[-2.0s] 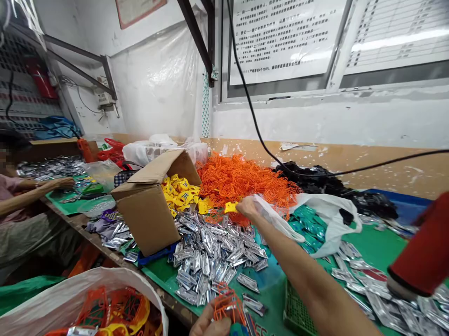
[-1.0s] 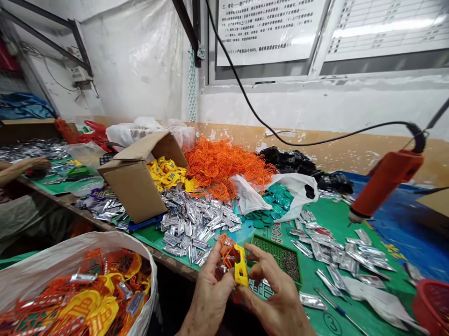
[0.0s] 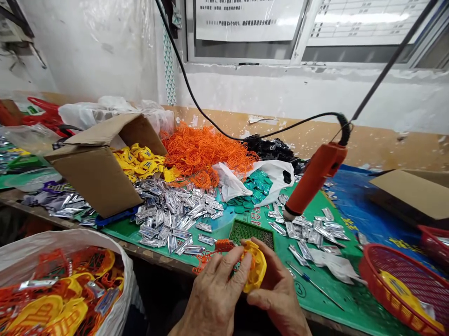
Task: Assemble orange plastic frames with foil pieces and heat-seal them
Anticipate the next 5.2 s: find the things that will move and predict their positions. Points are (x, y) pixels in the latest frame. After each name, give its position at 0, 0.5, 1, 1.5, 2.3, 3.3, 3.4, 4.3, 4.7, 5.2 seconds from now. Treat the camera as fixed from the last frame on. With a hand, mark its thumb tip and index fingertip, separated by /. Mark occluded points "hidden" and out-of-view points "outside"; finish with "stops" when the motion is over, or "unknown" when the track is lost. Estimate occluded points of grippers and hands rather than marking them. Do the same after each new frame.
orange toy car frame with teal roof and silver sides: (215, 254) (211, 252) (213, 254) (217, 258) (216, 258) (221, 260) (221, 261) (233, 333) (227, 328) (229, 321)
yellow plastic car hood: (255, 266) (249, 264) (250, 269) (246, 271) (244, 276) (241, 277) (241, 280) (241, 279) (237, 278) (236, 281)
left hand: (234, 284)/(252, 253) (235, 284)/(248, 253) (234, 291)/(248, 261) (237, 300)/(245, 264) (233, 304)/(242, 267) (233, 303)/(242, 271) (229, 300)/(242, 273) (235, 271)/(244, 299) (239, 285)/(244, 290) (243, 289)/(250, 286)
right hand: (250, 300)/(253, 243) (240, 299)/(248, 244) (236, 305)/(247, 249) (227, 303)/(244, 249) (224, 307)/(249, 259) (231, 308)/(250, 255) (239, 304)/(250, 256) (239, 273)/(243, 274) (232, 271)/(239, 278) (232, 280)/(234, 285)

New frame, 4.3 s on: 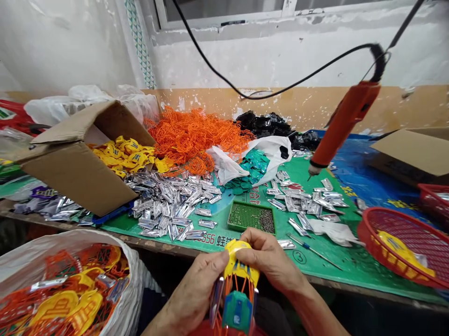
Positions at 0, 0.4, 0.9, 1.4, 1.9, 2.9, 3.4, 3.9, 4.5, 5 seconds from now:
orange toy car frame with teal roof and silver sides: (236, 308) (231, 302) (233, 295) (231, 284) (227, 274) (228, 269) stops
yellow plastic car hood: (241, 259) (238, 257) (238, 259) (235, 248) (230, 240) stops
orange electric screwdriver: (344, 126) (344, 126) (344, 126) (344, 126) (269, 147) (257, 159) stops
left hand: (234, 252)/(245, 275) (239, 263)/(245, 267) (244, 267)/(251, 262) (238, 253)/(243, 255) (232, 242)/(238, 244) stops
right hand: (237, 253)/(243, 253) (232, 252)/(240, 256) (235, 258)/(236, 262) (313, 155)/(347, 130) (253, 166)/(260, 156) (242, 176)/(248, 174) stops

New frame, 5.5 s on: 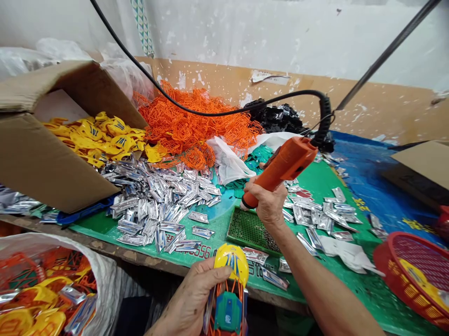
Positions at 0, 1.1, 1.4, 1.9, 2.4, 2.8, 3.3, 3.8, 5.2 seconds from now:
orange toy car frame with teal roof and silver sides: (227, 310) (227, 321) (223, 321) (225, 321) (226, 323) (227, 325) (226, 324) (226, 320) (231, 311)
yellow plastic car hood: (232, 261) (226, 265) (223, 265) (224, 264) (224, 265) (225, 266) (224, 267) (226, 263) (232, 261)
orange electric screwdriver: (280, 170) (363, 223) (346, 227) (349, 228) (346, 223) (351, 224) (349, 234) (364, 217) (282, 170)
left hand: (237, 268)/(242, 268) (232, 271)/(236, 273) (228, 271)/(234, 279) (230, 270)/(235, 275) (233, 273)/(237, 276) (235, 273)/(238, 278) (232, 274)/(235, 281) (232, 271)/(236, 269) (234, 267)/(238, 268)
right hand: (248, 184)/(254, 179) (275, 232)/(301, 188) (256, 239)/(286, 191) (255, 239)/(287, 193) (252, 236)/(284, 192) (248, 239)/(262, 232) (247, 241)/(274, 209) (268, 231)/(291, 188) (251, 180)/(258, 178)

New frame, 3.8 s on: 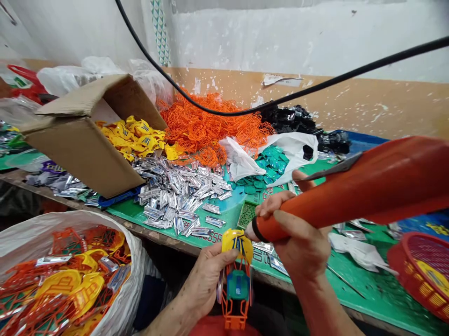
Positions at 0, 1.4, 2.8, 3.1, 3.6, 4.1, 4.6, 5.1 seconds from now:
orange toy car frame with teal roof and silver sides: (236, 289) (240, 284) (242, 277) (240, 276) (241, 275) (240, 276) (238, 278) (239, 280)
yellow plastic car hood: (237, 245) (242, 245) (236, 234) (234, 234) (235, 234) (234, 235) (233, 237) (238, 239)
orange electric screwdriver: (354, 193) (290, 166) (342, 194) (337, 199) (337, 202) (339, 205) (341, 212) (308, 161)
left hand: (242, 250)/(246, 251) (244, 249)/(247, 251) (242, 239)/(244, 242) (240, 237)/(242, 239) (242, 237)/(243, 239) (241, 239)/(241, 243) (240, 240)/(242, 245) (243, 242)/(246, 247)
right hand: (274, 208)/(296, 174) (261, 174)/(268, 173) (285, 208)/(307, 172) (276, 212)/(298, 173) (272, 217)/(293, 178) (269, 219)/(290, 184) (268, 224)/(287, 193) (272, 172)/(281, 171)

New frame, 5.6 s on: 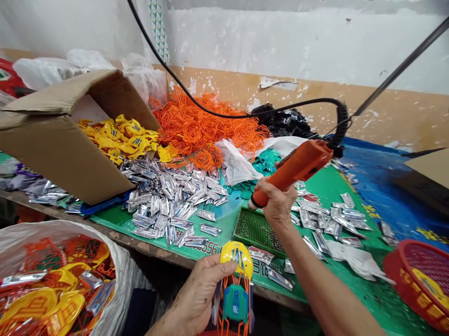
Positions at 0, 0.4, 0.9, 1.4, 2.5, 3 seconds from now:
orange electric screwdriver: (292, 172) (291, 172) (288, 172) (289, 172) (342, 203) (339, 206)
left hand: (242, 262)/(244, 268) (240, 261)/(244, 267) (241, 259)/(244, 261) (234, 253)/(235, 256) stops
right hand: (260, 180)/(268, 178) (259, 181)/(265, 181) (257, 183)/(262, 182) (258, 183)/(264, 181) (275, 226)/(288, 187) (258, 229)/(279, 190)

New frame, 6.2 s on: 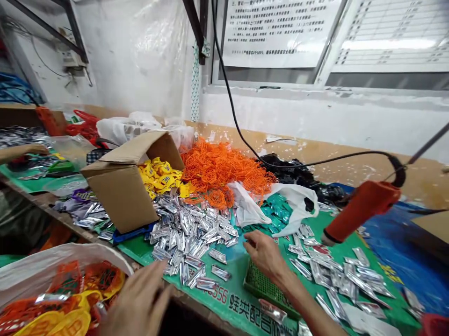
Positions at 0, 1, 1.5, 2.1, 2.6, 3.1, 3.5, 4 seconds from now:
orange plastic lattice frame: hidden (226, 194) (245, 257) (237, 262) (238, 272) (237, 274) (235, 273) (236, 277)
teal plastic roof piece: hidden hidden hidden (253, 263) (257, 277) (252, 279) (249, 280) (254, 284)
left hand: (161, 290)/(165, 266) (231, 195)/(227, 195) (240, 255)/(245, 245) (251, 266)/(251, 258) (250, 268)/(254, 267) (250, 270)/(258, 269) (247, 271)/(254, 270) (248, 275)/(250, 273)
right hand: (247, 241)/(242, 242) (273, 242)/(272, 241) (261, 230)/(262, 227) (258, 262)/(249, 254) (255, 287)/(250, 272) (252, 290)/(245, 268) (246, 293)/(242, 267) (251, 292)/(247, 271)

